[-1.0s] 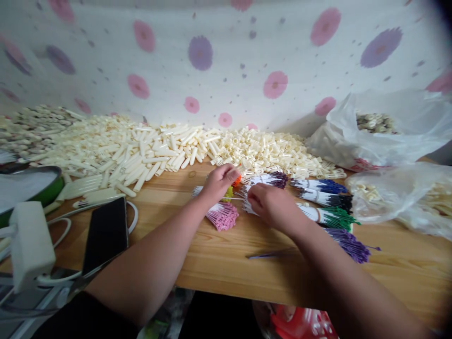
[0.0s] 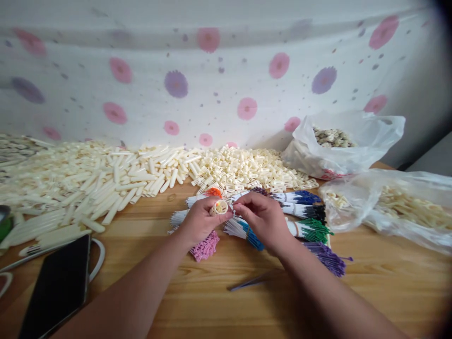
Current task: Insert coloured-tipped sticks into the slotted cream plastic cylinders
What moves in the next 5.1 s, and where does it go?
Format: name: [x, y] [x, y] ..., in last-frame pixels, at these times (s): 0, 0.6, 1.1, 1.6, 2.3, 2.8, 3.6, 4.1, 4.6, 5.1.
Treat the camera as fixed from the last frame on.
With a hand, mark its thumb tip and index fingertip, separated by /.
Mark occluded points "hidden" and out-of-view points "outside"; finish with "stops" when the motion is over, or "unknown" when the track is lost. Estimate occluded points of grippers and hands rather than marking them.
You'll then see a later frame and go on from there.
slotted cream plastic cylinder: [220, 208] [216, 214] [226, 207] [229, 206] [236, 201] [250, 251] [246, 222] [291, 219] [278, 233] [286, 241]
yellow-tipped stick: [232, 210] [242, 222] [235, 205] [239, 207] hidden hidden hidden hidden hidden hidden
light-blue-tipped stick: hidden hidden hidden hidden hidden hidden [279, 253] [302, 247] [349, 222] [378, 274]
left hand: [231, 212]/[228, 215] [228, 209]/[228, 213] [226, 217]/[233, 194] [228, 211]/[230, 198] [231, 207]/[230, 212] [237, 237]/[248, 245] [250, 234]/[250, 234] [310, 239]/[301, 244] [288, 231]/[285, 234] [290, 239]/[293, 237]
right hand: [237, 205]/[237, 207] [256, 236]/[247, 235] [246, 212]/[236, 207] [247, 210]/[242, 211] [259, 224]/[259, 229] [261, 228]/[262, 229] [305, 240]/[304, 247] [326, 234]/[306, 219] [359, 233]/[349, 228] [433, 321]/[412, 297]

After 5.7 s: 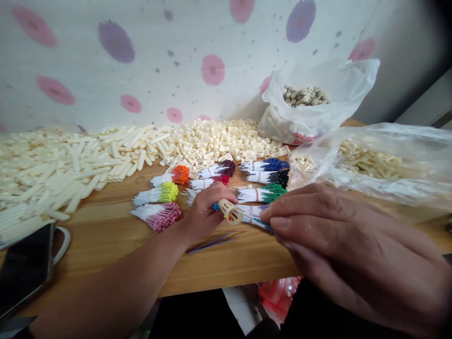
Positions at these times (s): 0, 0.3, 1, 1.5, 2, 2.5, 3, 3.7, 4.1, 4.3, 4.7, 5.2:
slotted cream plastic cylinder: [230, 212] [231, 208] [235, 201] [230, 189] [189, 166] [198, 168] [202, 169] [228, 195] [222, 194] [221, 201] [221, 207] [222, 207]
light-blue-tipped stick: [256, 221] [253, 215] [240, 201] [230, 189] hidden hidden hidden hidden hidden hidden hidden hidden
red-tipped stick: hidden hidden hidden hidden hidden hidden [226, 179] [231, 218] [231, 215] [239, 205] [258, 224] [252, 227]
left hand: [236, 211]/[238, 208] [237, 211]/[236, 204] [233, 206]/[236, 193] [228, 196]/[224, 185] [199, 166]/[198, 171] [205, 171]/[205, 174] [207, 173]/[207, 175] [240, 212]/[237, 219] [239, 207]/[236, 216] [239, 205]/[237, 208] [235, 205]/[234, 207] [233, 202]/[234, 205]
right hand: [285, 243]/[262, 241] [281, 232]/[252, 236] [253, 200]/[249, 206] [248, 197]/[240, 192] [234, 176]/[231, 180] [218, 185]/[218, 186] [242, 176]/[242, 179] [250, 205]/[245, 206] [246, 203]/[246, 200] [249, 196]/[250, 199] [305, 261]/[299, 256] [288, 270]/[272, 248]

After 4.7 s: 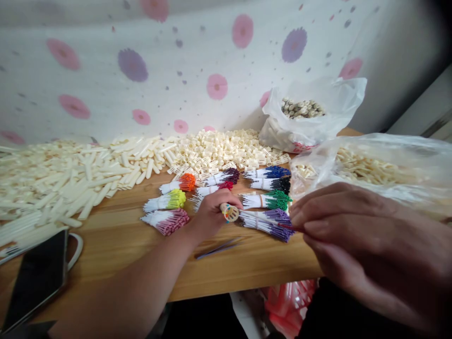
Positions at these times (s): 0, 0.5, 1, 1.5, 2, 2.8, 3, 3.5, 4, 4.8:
slotted cream plastic cylinder: [230, 212] [230, 212] [234, 212] [240, 204] [239, 199] [199, 172] [198, 174] [217, 175] [241, 201] [222, 196]
red-tipped stick: [268, 221] [262, 225] [246, 217] [248, 210] [245, 201] hidden hidden hidden hidden hidden
maroon-tipped stick: hidden hidden hidden hidden hidden hidden hidden hidden [238, 220] [249, 201]
left hand: [243, 209]/[242, 212] [240, 207]/[241, 210] [242, 212]/[243, 205] [236, 210]/[243, 194] [236, 203]/[234, 192] [206, 172]/[206, 179] [208, 174]/[208, 178] [217, 184]/[220, 186] [246, 211]/[244, 217] [246, 209]/[243, 218]
right hand: [309, 251]/[303, 244] [295, 262]/[281, 241] [259, 227]/[251, 228] [258, 210]/[257, 214] [259, 200]/[254, 206] [245, 177]/[241, 180] [234, 176]/[232, 178] [232, 174]/[233, 175] [258, 201]/[260, 209] [258, 205]/[255, 202]

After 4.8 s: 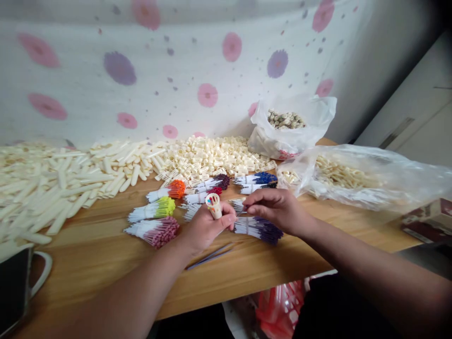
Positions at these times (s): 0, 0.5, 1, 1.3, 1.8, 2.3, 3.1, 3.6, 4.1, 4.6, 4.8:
slotted cream plastic cylinder: [214, 205] [220, 220] [223, 221] [224, 219] [229, 216] [236, 214] [237, 234] [249, 253] [250, 254] [227, 220] [237, 225]
maroon-tipped stick: [241, 209] [278, 225] [242, 252] [232, 229] [233, 215] [242, 216] hidden hidden hidden hidden hidden
purple-tipped stick: hidden hidden hidden hidden hidden hidden hidden hidden hidden [263, 237] [240, 245]
left hand: [237, 217]/[235, 226] [230, 213]/[229, 218] [231, 216]/[231, 222] [232, 217]/[230, 220] [238, 222]/[233, 208] [235, 223]/[233, 211] [243, 226]/[240, 229] [242, 236]/[252, 230] [238, 237]/[252, 232] [244, 223]/[247, 224] [250, 236]/[248, 244]
right hand: [249, 213]/[246, 210] [321, 232]/[324, 232] [265, 276]/[255, 285] [251, 237]/[242, 241] [248, 219]/[236, 219] [257, 217]/[250, 223] [272, 232]/[273, 233] [265, 229]/[267, 229] [268, 227]/[269, 230] [291, 223]/[292, 233] [263, 226]/[261, 231]

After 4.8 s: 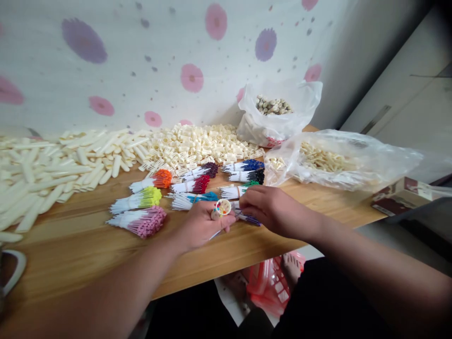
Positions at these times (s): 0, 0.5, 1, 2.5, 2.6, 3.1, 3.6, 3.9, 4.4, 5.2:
slotted cream plastic cylinder: [222, 209] [203, 201] [205, 204] [225, 203] [224, 203] [226, 201] [234, 211] [227, 199] [212, 189] [206, 201]
purple-tipped stick: [225, 227] [224, 207] hidden [231, 205] [230, 203] hidden hidden hidden hidden hidden
green-tipped stick: hidden hidden hidden hidden hidden hidden [264, 184] [226, 220] [226, 196] [309, 223]
left hand: [234, 219]/[233, 226] [226, 206]/[227, 213] [214, 196]/[216, 200] [223, 209]/[227, 198] [222, 208]/[226, 198] [225, 202]/[221, 201] [222, 205]/[232, 198] [230, 209]/[224, 214] [223, 201]/[220, 212] [220, 200]/[220, 204]
right hand: [247, 208]/[245, 213] [232, 203]/[234, 202] unknown

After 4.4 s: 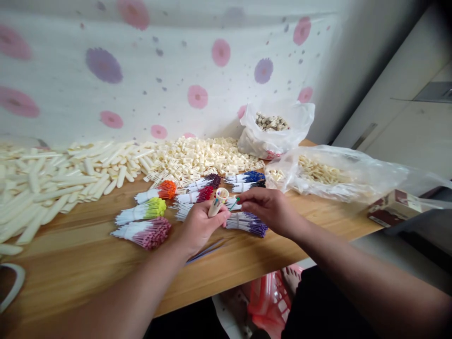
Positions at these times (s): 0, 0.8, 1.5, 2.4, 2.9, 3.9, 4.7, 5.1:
slotted cream plastic cylinder: [218, 201] [214, 212] [224, 218] [230, 207] [227, 199] [216, 199] [246, 184] [250, 202]
green-tipped stick: [232, 207] [312, 231] [236, 222] hidden hidden hidden hidden hidden
black-tipped stick: hidden hidden hidden hidden hidden hidden [264, 177] [263, 206]
left hand: [229, 212]/[226, 223] [227, 212]/[226, 215] [232, 221]/[231, 215] [226, 213]/[225, 206] [224, 205]/[222, 208] [228, 200]/[223, 201] [241, 188]/[240, 191] [259, 210]/[252, 216]
right hand: [244, 205]/[237, 205] [328, 245]/[318, 243] [248, 227]/[235, 227] [265, 192]/[258, 192] unknown

